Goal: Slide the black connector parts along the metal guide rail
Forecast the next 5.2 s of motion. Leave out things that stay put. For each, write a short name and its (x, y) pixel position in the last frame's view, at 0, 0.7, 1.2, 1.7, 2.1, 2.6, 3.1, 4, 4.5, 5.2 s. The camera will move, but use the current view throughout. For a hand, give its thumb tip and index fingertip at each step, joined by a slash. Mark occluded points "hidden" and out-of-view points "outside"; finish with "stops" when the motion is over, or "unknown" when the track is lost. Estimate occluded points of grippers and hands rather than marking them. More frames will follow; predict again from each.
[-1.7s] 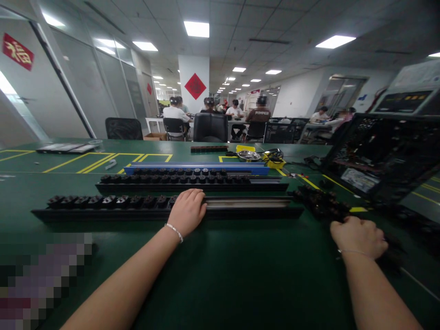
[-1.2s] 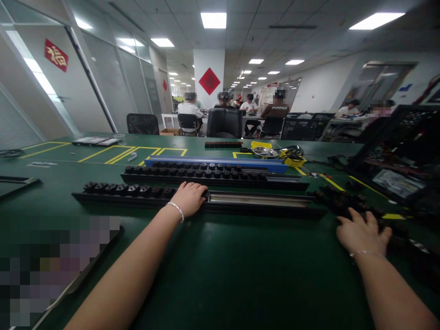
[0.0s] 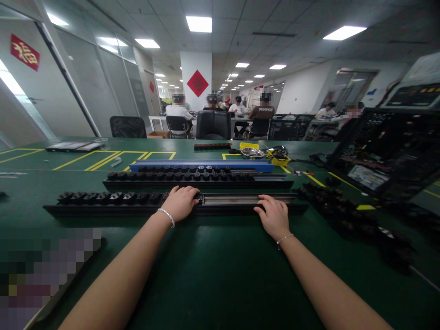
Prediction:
black connector part: (199, 198) (202, 199) (204, 199) (209, 199) (211, 199) (214, 199) (217, 199) (220, 199) (223, 198) (229, 198)
left hand: (197, 199)/(200, 193) (200, 200)/(203, 194) (203, 201)/(205, 193) (205, 201)/(206, 193) (202, 201)/(207, 193) (203, 204)/(209, 195) (204, 207)/(211, 197) (207, 209)/(214, 200) (211, 209)/(215, 206) (210, 210)/(212, 208)
right hand: (257, 207)/(257, 206) (254, 208)/(255, 207) (254, 208)/(255, 207) (245, 207)/(242, 201) (208, 202)/(213, 194) (210, 202)/(216, 195) (213, 200)/(219, 198) (218, 200)/(223, 198) (221, 200)/(226, 199) (227, 200)/(232, 198)

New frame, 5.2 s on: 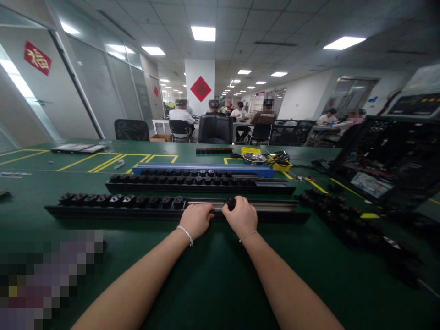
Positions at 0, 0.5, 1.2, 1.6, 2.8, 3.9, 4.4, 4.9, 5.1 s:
black connector part: (231, 204) (235, 203) (240, 203) (243, 202) (248, 202) (258, 203) (264, 202) (270, 202) (272, 202)
right hand: (229, 205)/(234, 203) (232, 204)/(237, 203) (237, 203)/(242, 203) (239, 204)/(244, 203) (245, 203)/(250, 203) (254, 203)/(260, 203) (260, 203)/(266, 202) (266, 204)/(271, 202) (268, 204)/(273, 202)

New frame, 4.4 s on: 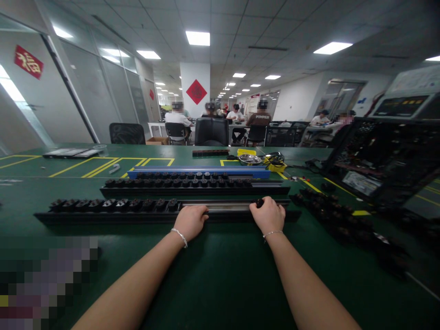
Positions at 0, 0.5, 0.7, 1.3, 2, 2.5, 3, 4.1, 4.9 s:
black connector part: (260, 203) (265, 202) (267, 202) (270, 202) (274, 203) (279, 203) (284, 203) (295, 203) (316, 205)
right hand: (256, 204)/(261, 202) (261, 204)/(266, 202) (263, 204)/(268, 202) (265, 203)/(270, 201) (270, 204)/(275, 201) (275, 204)/(280, 202) (279, 204)/(286, 201) (290, 204)/(297, 199) (309, 205)/(318, 200)

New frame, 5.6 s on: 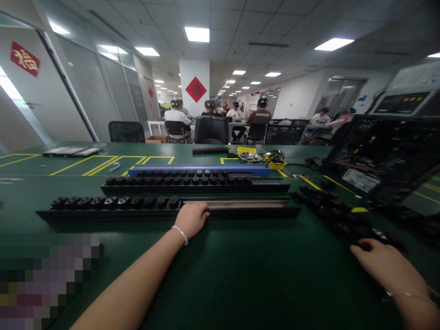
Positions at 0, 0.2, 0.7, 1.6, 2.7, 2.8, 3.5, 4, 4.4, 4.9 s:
black connector part: (175, 203) (175, 203) (176, 202) (179, 202) (185, 202) (186, 202) (191, 202) (195, 203) (198, 202) (202, 201)
left hand: (208, 213)/(209, 210) (208, 213)/(209, 210) (185, 201)/(185, 188) (177, 205)/(182, 196) (184, 203)/(190, 196) (185, 204)/(190, 196) (190, 204)/(194, 196) (193, 204)/(196, 196) (196, 204)/(199, 195) (200, 204)/(202, 196)

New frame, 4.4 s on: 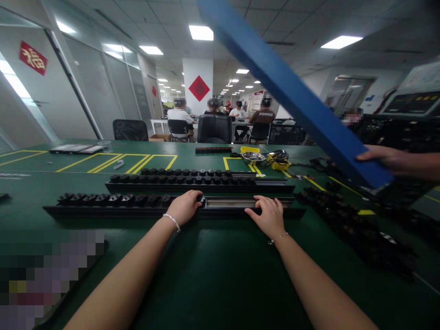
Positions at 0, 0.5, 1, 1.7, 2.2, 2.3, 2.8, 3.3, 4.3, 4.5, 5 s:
black connector part: (201, 201) (205, 200) (209, 201) (215, 202) (217, 202) (218, 202) (222, 201) (223, 201) (227, 202) (228, 201) (231, 202)
left hand: (199, 203)/(202, 194) (204, 203)/(205, 195) (205, 204)/(206, 198) (208, 206)/(211, 203) (209, 207)/(213, 204) (210, 207)/(214, 204) (210, 213)/(217, 204) stops
right hand: (246, 210)/(258, 211) (247, 209)/(257, 211) (246, 210)/(251, 211) (244, 210)/(245, 207) (234, 210)/(232, 203) (233, 210)/(231, 202) (221, 205)/(225, 196) (220, 203)/(224, 196) (224, 202)/(228, 200) (224, 202)/(229, 200) (228, 202)/(232, 200)

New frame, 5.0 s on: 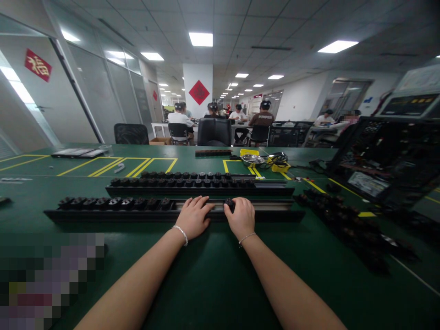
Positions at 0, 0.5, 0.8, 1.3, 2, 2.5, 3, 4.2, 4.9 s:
black connector part: (230, 204) (233, 205) (235, 204) (238, 205) (242, 204) (244, 205) (247, 204) (253, 204) (256, 204)
right hand: (227, 205)/(231, 203) (230, 205)/(234, 203) (232, 205)/(236, 203) (235, 205)/(238, 203) (238, 204)/(243, 203) (240, 204)/(244, 203) (243, 204)/(247, 203) (249, 203)/(253, 203) (252, 204)/(256, 203)

